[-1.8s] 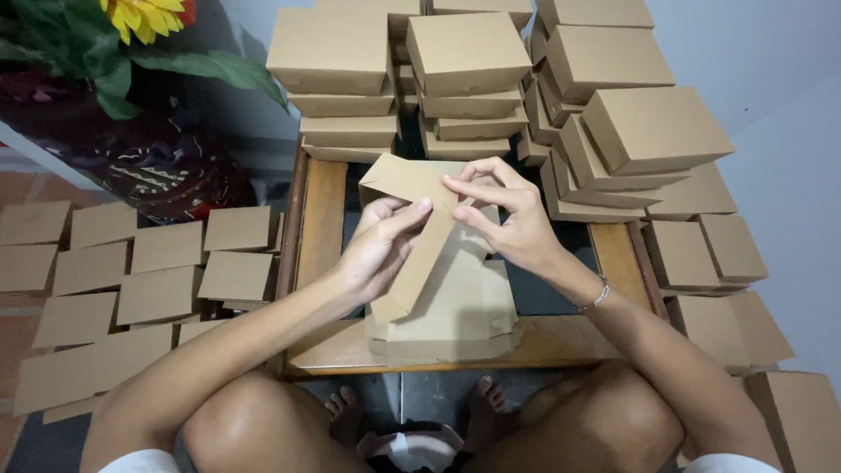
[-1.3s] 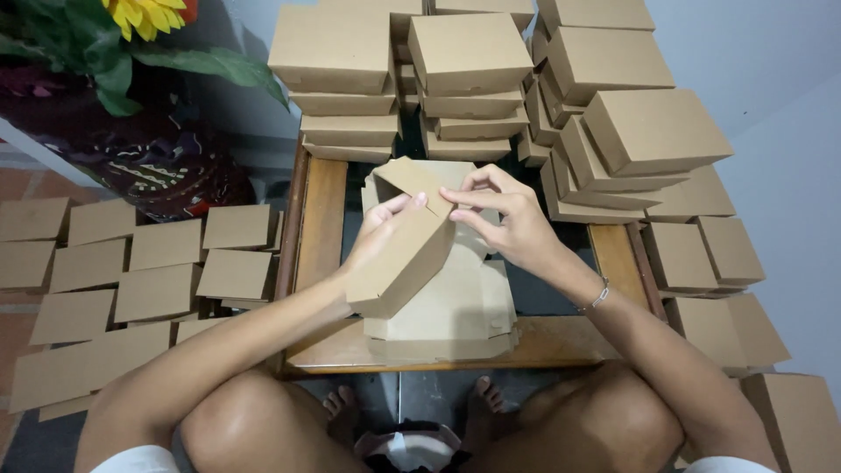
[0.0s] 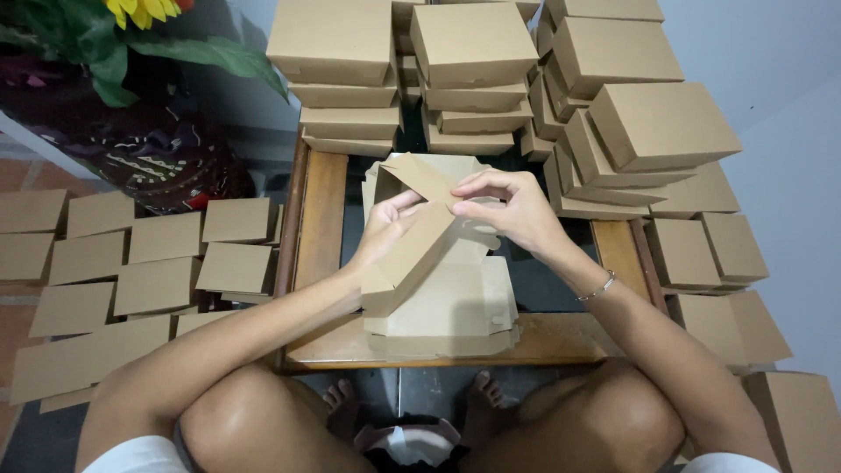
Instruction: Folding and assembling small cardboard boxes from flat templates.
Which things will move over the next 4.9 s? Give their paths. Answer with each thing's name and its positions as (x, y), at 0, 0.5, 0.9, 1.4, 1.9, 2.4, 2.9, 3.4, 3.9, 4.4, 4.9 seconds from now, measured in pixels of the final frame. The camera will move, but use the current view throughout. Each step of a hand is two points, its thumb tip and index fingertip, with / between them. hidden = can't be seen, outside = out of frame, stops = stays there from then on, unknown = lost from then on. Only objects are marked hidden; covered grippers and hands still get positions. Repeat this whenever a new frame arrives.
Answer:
brown cardboard clamshell box: (413, 221) (414, 221) (418, 217) (409, 188) (404, 196) (397, 203) (401, 205) (409, 202) (397, 195) (404, 188) (426, 194)
left hand: (436, 215)/(439, 190) (432, 217)/(436, 190) (446, 217)/(449, 192) (433, 208)/(442, 220) (443, 224)/(434, 245) (446, 231)/(433, 247) (448, 231)/(436, 244) (443, 221)/(432, 239) (446, 231)/(437, 249) (453, 241)/(462, 234) (456, 266)/(443, 230)
right hand: (455, 208)/(456, 191) (451, 210)/(455, 180) (449, 212)/(449, 174) (445, 208)/(447, 169) (462, 198)/(462, 174) (445, 213)/(441, 210) (446, 212)/(444, 205) (452, 206)/(449, 198) (446, 222)/(445, 215) (485, 172)/(511, 126) (474, 184)/(481, 161)

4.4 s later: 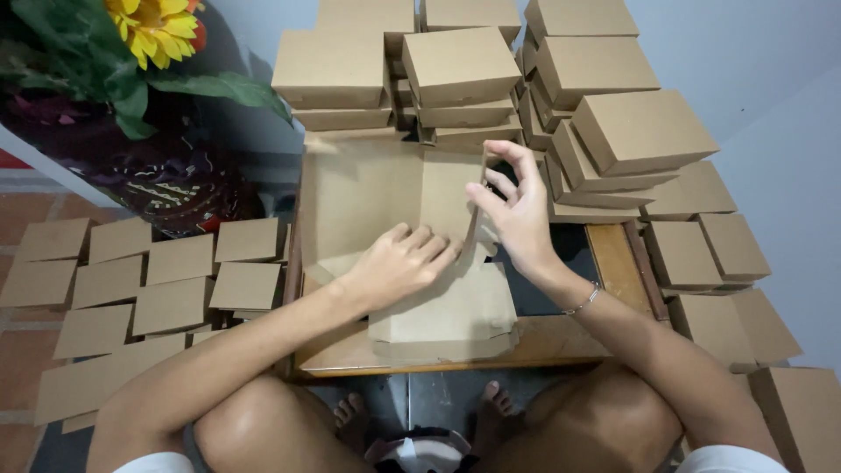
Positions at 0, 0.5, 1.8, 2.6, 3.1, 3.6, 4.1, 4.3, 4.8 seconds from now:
brown cardboard clamshell box: (394, 204) (415, 208) (382, 202) (373, 216) (385, 229) (383, 231) (380, 229) stops
left hand: (444, 252)/(453, 245) (449, 276)/(435, 242) (422, 251)/(429, 243) (439, 231)/(428, 191) (463, 248)/(457, 243) (455, 242)/(464, 233) (433, 221)/(444, 225) (435, 224)/(443, 221) (438, 227)/(442, 221)
right hand: (470, 186)/(491, 142) (457, 197)/(460, 175) (460, 232)/(458, 233) (442, 221)/(438, 195) (452, 215)/(445, 211) (453, 228)/(440, 217) (451, 227)/(436, 218) (446, 227)/(438, 220) (451, 215)/(442, 215)

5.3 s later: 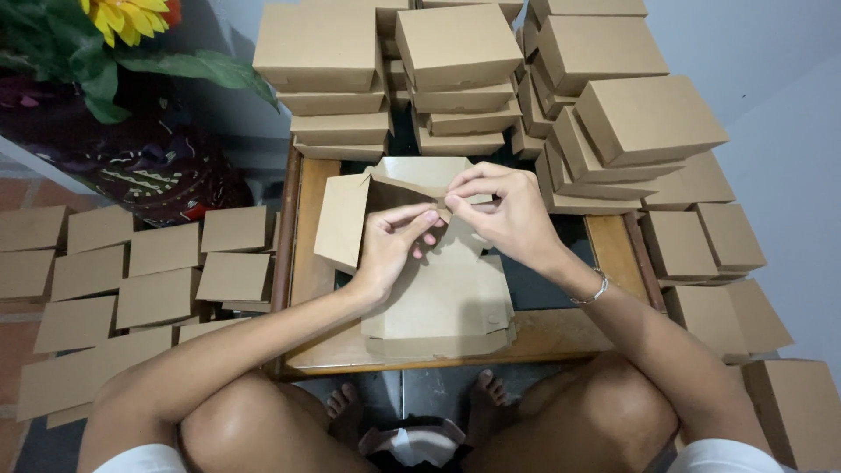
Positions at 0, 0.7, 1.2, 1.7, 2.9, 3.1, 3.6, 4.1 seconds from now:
left hand: (436, 214)/(438, 201) (442, 220)/(439, 210) (439, 220)/(437, 210) (436, 223)/(437, 209) (431, 220)/(431, 211) (432, 217)/(431, 213) (433, 218)/(430, 211) (419, 204)/(431, 206)
right hand: (452, 198)/(445, 196) (449, 207)/(444, 202) (450, 210)/(444, 201) (445, 199)/(439, 199) (439, 210)/(433, 206) (437, 211)/(430, 208) (437, 212)/(430, 210) (437, 213)/(431, 202)

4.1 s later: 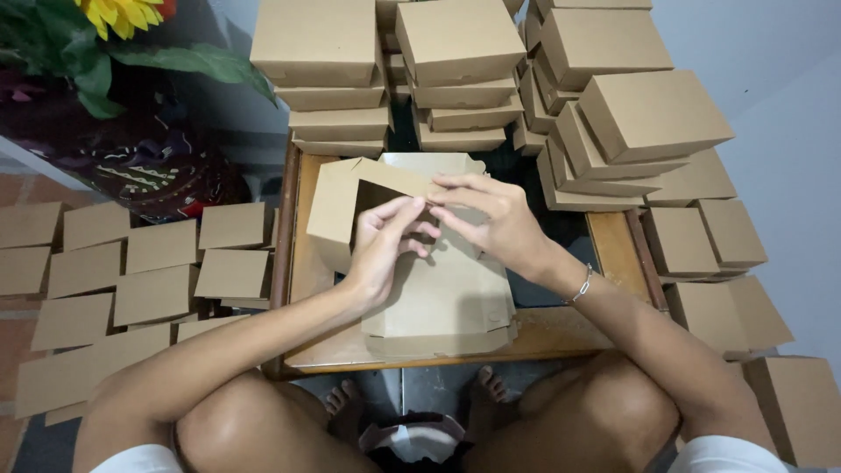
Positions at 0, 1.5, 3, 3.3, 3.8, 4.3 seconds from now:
brown cardboard clamshell box: (373, 201) (367, 205) (400, 213) (400, 212) (396, 224) (385, 224)
left hand: (420, 201)/(432, 202) (422, 192)/(421, 208) (429, 197)/(422, 186) (432, 198)/(430, 198) (432, 213)/(425, 200) (422, 207)/(420, 197)
right hand: (439, 209)/(432, 198) (427, 222)/(428, 191) (448, 193)/(443, 179) (446, 196)/(439, 185) (442, 207)/(439, 196) (442, 204)/(435, 191)

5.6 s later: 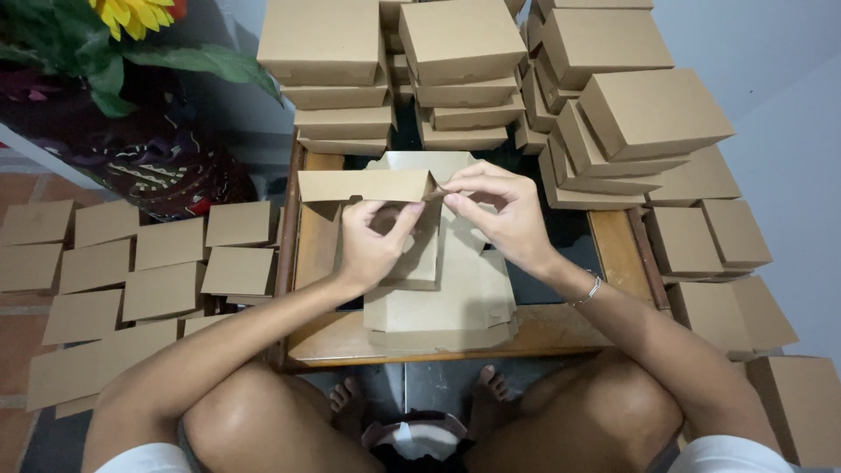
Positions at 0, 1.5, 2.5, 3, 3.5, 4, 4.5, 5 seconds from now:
brown cardboard clamshell box: (385, 221) (384, 221) (386, 223) (393, 222) (410, 218) (396, 199) (402, 199) (394, 199)
left hand: (420, 206)/(423, 207) (424, 215)/(417, 206) (430, 218)/(424, 214) (439, 214)/(432, 206) (426, 205)/(429, 202) (443, 216)/(434, 221) (454, 225)/(419, 224) (451, 228)/(430, 244)
right hand: (447, 197)/(440, 191) (440, 209)/(441, 209) (431, 218)/(441, 214) (432, 210)/(445, 206) (440, 204)/(445, 205) (444, 215)/(447, 219) (458, 192)/(451, 195) (452, 195)/(446, 197)

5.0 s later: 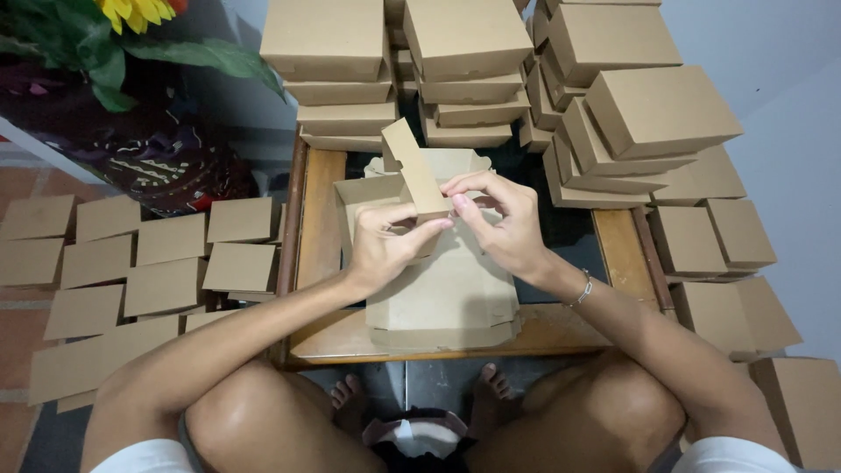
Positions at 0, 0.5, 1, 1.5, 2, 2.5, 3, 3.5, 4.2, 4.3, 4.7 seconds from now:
brown cardboard clamshell box: (397, 197) (380, 189) (406, 216) (414, 216) (400, 206) (392, 193) (407, 197) (406, 194) (404, 193) (404, 193) (407, 187)
left hand: (454, 226)/(433, 242) (449, 236)/(450, 240) (441, 273)/(442, 269) (459, 280)/(453, 276) (444, 254)/(441, 252) (437, 256)/(426, 238) (424, 226)/(393, 148) (421, 240)/(383, 143) (416, 242)/(375, 141) stops
right hand: (455, 193)/(449, 195) (468, 174)/(459, 165) (455, 193)/(453, 182) (460, 192)/(462, 198) (438, 183)/(437, 173) (448, 251)/(456, 246) (458, 228)/(466, 230) (459, 228)/(463, 220) (460, 229)/(461, 218) (460, 226)/(462, 219) (445, 217)/(442, 196)

